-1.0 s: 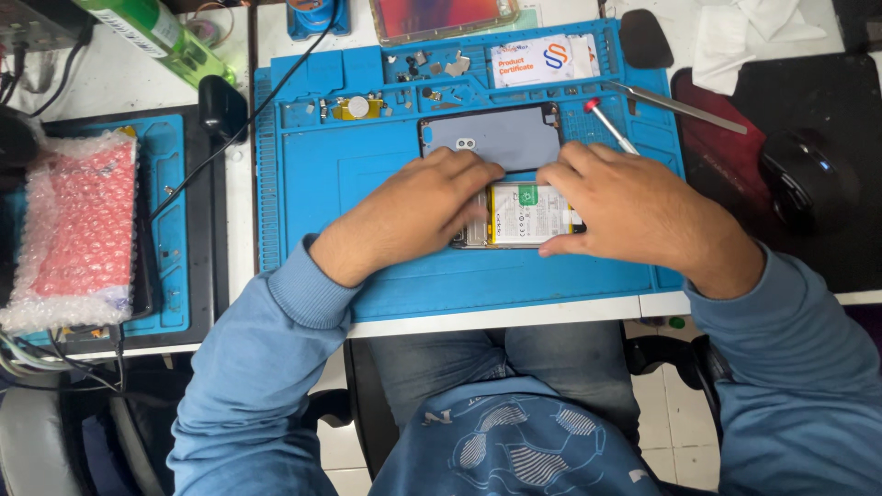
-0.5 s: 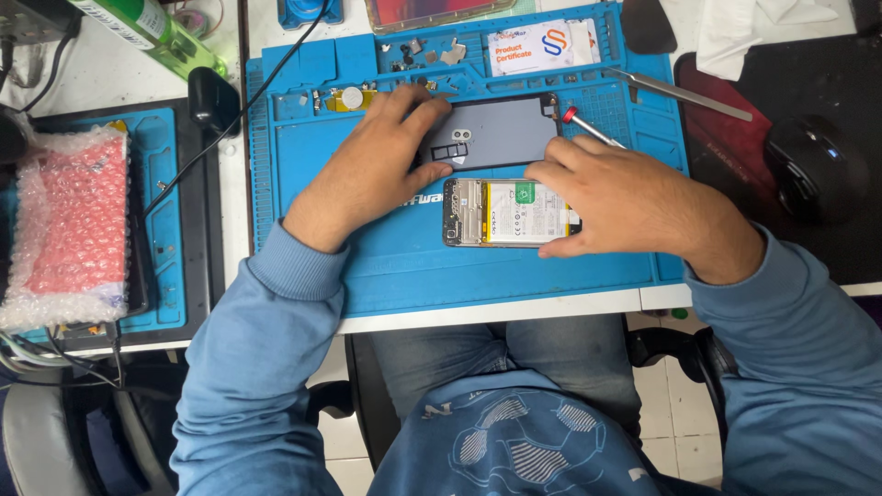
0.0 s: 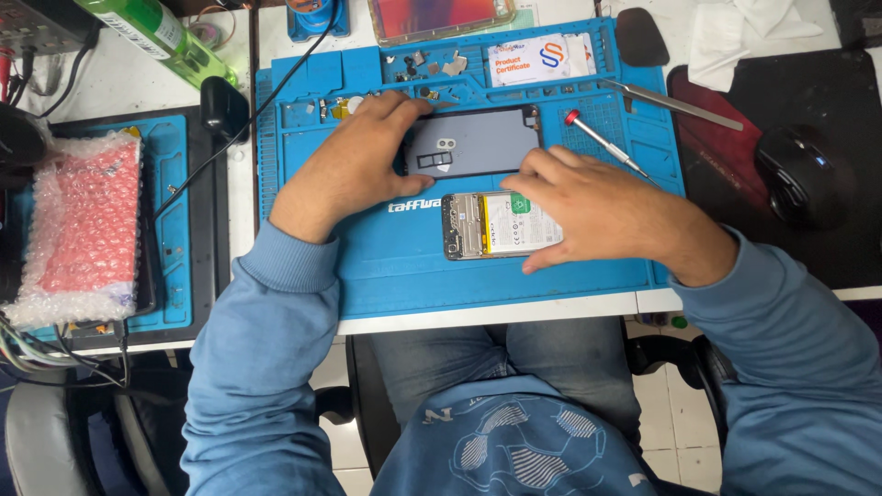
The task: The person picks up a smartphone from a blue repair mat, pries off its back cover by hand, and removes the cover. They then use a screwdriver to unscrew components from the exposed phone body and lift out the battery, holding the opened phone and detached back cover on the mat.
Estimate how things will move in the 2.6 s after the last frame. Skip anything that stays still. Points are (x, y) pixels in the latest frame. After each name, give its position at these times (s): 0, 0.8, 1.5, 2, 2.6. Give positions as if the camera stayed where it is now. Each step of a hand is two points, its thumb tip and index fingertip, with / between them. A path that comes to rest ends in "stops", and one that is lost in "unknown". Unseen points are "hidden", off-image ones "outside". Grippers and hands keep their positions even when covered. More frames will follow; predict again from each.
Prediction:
opened smartphone body with exposed battery: (511, 225) (501, 113) (512, 161) (510, 170) (515, 178)
left hand: (425, 186)/(428, 110) (498, 153)/(482, 84) (497, 175)/(507, 126) (499, 181)/(509, 135) (504, 192)/(515, 147)
right hand: (534, 274)/(509, 187) (512, 163)/(548, 89) (547, 125)/(564, 83) (541, 133)/(534, 98) (545, 139)/(537, 88)

